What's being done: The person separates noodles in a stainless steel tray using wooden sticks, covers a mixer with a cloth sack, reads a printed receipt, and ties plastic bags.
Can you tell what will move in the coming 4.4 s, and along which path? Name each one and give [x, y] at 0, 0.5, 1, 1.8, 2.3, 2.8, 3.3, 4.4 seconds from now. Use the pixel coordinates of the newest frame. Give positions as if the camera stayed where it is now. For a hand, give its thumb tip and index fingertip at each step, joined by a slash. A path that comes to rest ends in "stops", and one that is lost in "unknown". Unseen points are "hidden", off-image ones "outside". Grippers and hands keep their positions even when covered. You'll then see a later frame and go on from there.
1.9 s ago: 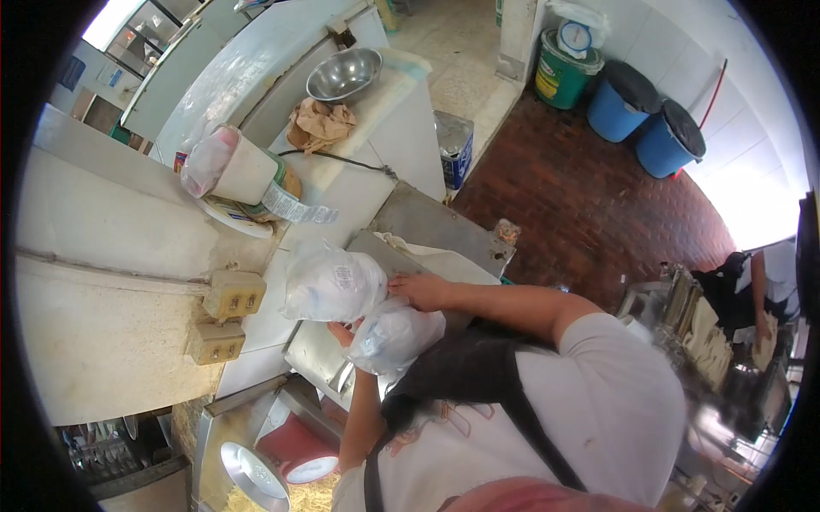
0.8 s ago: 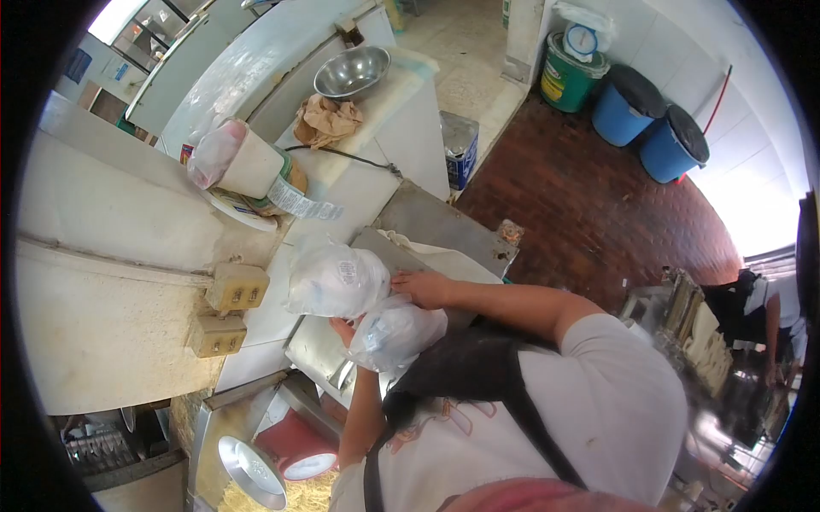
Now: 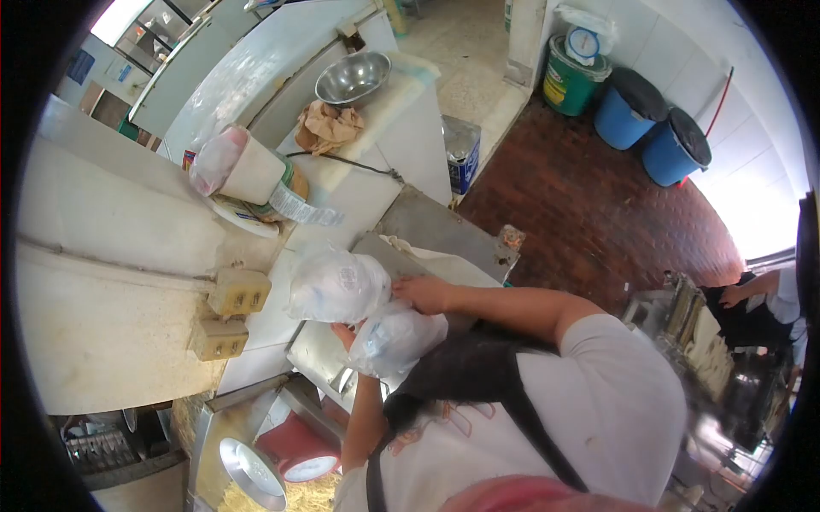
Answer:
right hand: [415, 306]/[396, 296] [378, 273]/[362, 247] [368, 296]/[351, 252] [402, 301]/[396, 286] stops

